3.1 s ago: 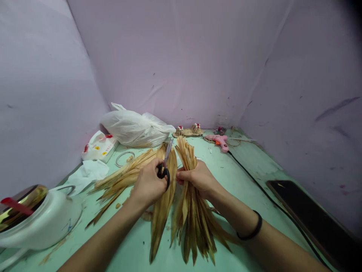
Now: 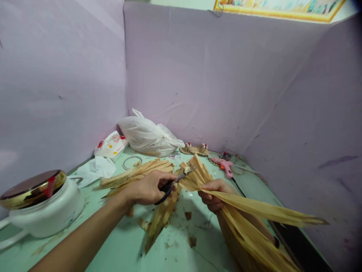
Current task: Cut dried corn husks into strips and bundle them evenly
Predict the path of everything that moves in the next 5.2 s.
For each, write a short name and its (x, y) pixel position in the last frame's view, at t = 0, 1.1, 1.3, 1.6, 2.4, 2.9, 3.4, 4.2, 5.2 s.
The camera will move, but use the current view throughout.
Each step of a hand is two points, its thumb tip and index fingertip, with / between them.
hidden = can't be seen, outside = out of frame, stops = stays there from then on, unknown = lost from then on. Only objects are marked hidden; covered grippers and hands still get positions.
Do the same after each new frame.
black-handled scissors: (173, 184) (172, 176) (179, 180) (189, 197) (171, 186) (175, 189) (174, 188) (175, 190) (163, 173)
bundle of dried corn husks: (229, 210) (218, 206) (206, 208) (204, 206) (216, 203) (215, 201) (214, 196) (214, 200) (233, 199)
wide dried corn husk: (162, 212) (174, 181) (183, 180) (191, 204) (201, 187) (201, 184) (201, 179) (199, 184) hidden
left hand: (175, 197)/(180, 191) (169, 186)/(171, 183) (178, 189)/(180, 183) (190, 206)/(191, 199) (173, 202)/(185, 190) (176, 207)/(185, 190) (175, 204)/(185, 188) (173, 208)/(185, 194) (159, 175)/(163, 169)
right hand: (198, 188)/(209, 198) (202, 180)/(203, 176) (197, 176)/(196, 175) (196, 180)/(196, 173) (197, 183)/(196, 168) (196, 178)/(201, 169) (199, 174)/(202, 170) (195, 180)/(201, 177) (219, 179)/(220, 172)

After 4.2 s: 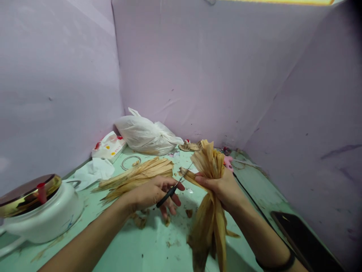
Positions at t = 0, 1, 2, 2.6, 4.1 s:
black-handled scissors: (174, 189) (162, 172) (157, 143) (172, 168) (174, 182)
bundle of dried corn husks: (214, 198) (233, 196) (213, 200) (206, 205) (222, 200)
broad dried corn husk with curled end: hidden (133, 177) (168, 178) (186, 196) (199, 180)
left hand: (172, 208)/(184, 192) (158, 174)/(162, 168) (165, 155)/(162, 141) (183, 182)/(178, 165) (174, 195)/(178, 187)
right hand: (194, 178)/(200, 175) (218, 176)/(219, 169) (201, 178)/(202, 175) (193, 178)/(187, 175) (201, 184)/(205, 176)

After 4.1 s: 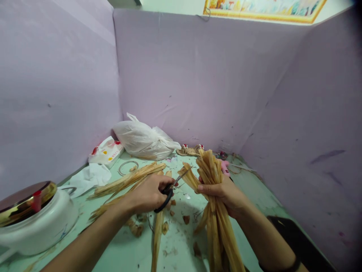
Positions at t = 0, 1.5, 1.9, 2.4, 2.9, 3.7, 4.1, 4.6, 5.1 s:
black-handled scissors: (171, 188) (155, 166) (158, 170) (168, 179) (169, 189) (168, 190) (167, 188) (155, 190) (154, 167)
bundle of dried corn husks: (217, 206) (230, 205) (213, 207) (202, 213) (218, 208) (221, 210) (221, 211) (226, 198) (211, 208)
long narrow corn husk: (158, 230) (158, 230) (160, 207) (192, 207) (200, 183) (198, 186) (199, 189) hidden hidden
pale folded corn husk: hidden hidden hidden hidden hidden hidden hidden (157, 176) (157, 195)
left hand: (171, 201)/(175, 193) (163, 176)/(159, 171) (163, 181)/(162, 173) (181, 188)/(170, 175) (174, 201)/(180, 188) (169, 203)/(177, 190) (168, 198)/(175, 187) (149, 191)/(154, 187) (162, 176)/(160, 161)
right hand: (198, 190)/(201, 181) (213, 177)/(213, 170) (197, 182)/(199, 178) (187, 190)/(181, 183) (202, 186)/(204, 176) (201, 192)/(197, 180) (202, 195)/(197, 182) (219, 183)/(213, 172) (199, 189)/(199, 182)

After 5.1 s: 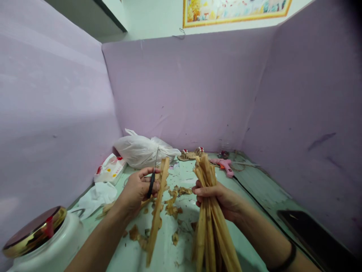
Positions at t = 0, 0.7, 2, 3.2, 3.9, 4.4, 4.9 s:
black-handled scissors: (153, 178) (160, 190) (171, 201) (171, 202) (164, 193) (160, 187) (145, 186)
bundle of dried corn husks: (210, 212) (219, 209) (224, 211) (224, 216) (226, 220) (222, 214) (231, 206)
pale folded corn husk: (158, 206) (207, 202) (209, 210) (208, 214) (210, 217) (208, 213) (221, 215)
left hand: (161, 187)/(158, 172) (165, 200)/(169, 192) (172, 216)/(184, 197) (173, 217)/(182, 204) unknown
right hand: (197, 195)/(198, 187) (202, 188)/(200, 181) (204, 201)/(202, 191) (199, 203)/(192, 187) (199, 207)/(190, 191) (200, 198)/(196, 184) (216, 184)/(211, 178)

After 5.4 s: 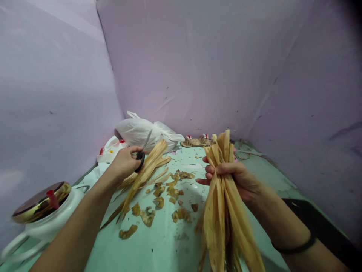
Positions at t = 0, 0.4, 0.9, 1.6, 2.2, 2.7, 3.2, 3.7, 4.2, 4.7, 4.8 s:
black-handled scissors: (141, 155) (143, 161) (166, 177) (176, 187) (183, 179) (171, 179) (177, 187) (179, 187) (169, 173) (162, 163) (169, 171)
bundle of dried corn husks: (225, 195) (220, 201) (219, 203) (216, 205) (214, 205) (228, 195) (226, 191) (224, 192) (228, 197) (217, 200) (214, 201)
thin corn husk strip: (157, 178) (168, 206) (168, 206) (171, 217) (189, 199) (196, 184) (202, 167) (201, 169) (209, 201) hidden hidden
tapered dried corn husk: (144, 174) (140, 188) (132, 191) (132, 191) (132, 191) (132, 191) (132, 191) (132, 191) hidden hidden hidden
short corn husk scrap: hidden hidden hidden hidden hidden hidden (162, 171) (162, 171) (162, 171) (170, 168) (182, 173)
left hand: (144, 163)/(147, 153) (145, 167)/(148, 158) (164, 180)/(164, 176) (173, 194)/(174, 190) (191, 193)/(187, 178) (180, 185)/(181, 181) (183, 199)/(188, 189) (182, 200)/(190, 188) unknown
right hand: (216, 172)/(207, 161) (198, 179)/(202, 176) (197, 182)/(199, 177) (196, 183)/(197, 178) (194, 183)/(192, 177) (207, 171)/(206, 167) (207, 173)/(210, 168) (203, 174)/(206, 172) (207, 171)/(207, 166) (200, 177)/(202, 171) (197, 177)/(199, 171)

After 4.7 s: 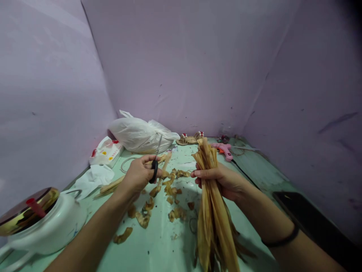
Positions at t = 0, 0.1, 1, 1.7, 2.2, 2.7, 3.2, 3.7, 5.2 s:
black-handled scissors: (156, 163) (163, 171) (140, 168) (131, 161) (133, 152) (176, 181) (165, 186) (168, 192) (170, 187)
bundle of dried corn husks: (212, 198) (208, 199) (219, 195) (213, 197) (211, 197) (204, 198) (227, 192) (226, 196) hidden
tapered dried corn husk: hidden hidden hidden (123, 191) (133, 188) (190, 198) (214, 194) (209, 199) hidden
short corn husk scrap: (163, 168) (175, 173) (158, 201) (158, 201) (158, 201) hidden hidden hidden hidden
left hand: (164, 172)/(160, 161) (174, 178)/(168, 165) (138, 175)/(138, 172) (132, 166)/(133, 160) (139, 162)/(137, 151) (192, 192)/(179, 176) (171, 190)/(177, 184) (167, 205)/(176, 199) (171, 204)/(181, 189)
right hand: (194, 176)/(197, 169) (191, 176)/(194, 170) (198, 175)/(198, 168) (195, 177)/(195, 172) (193, 177)/(194, 172) (188, 178)/(183, 168) (206, 175)/(201, 159) (201, 185)/(195, 172) unknown

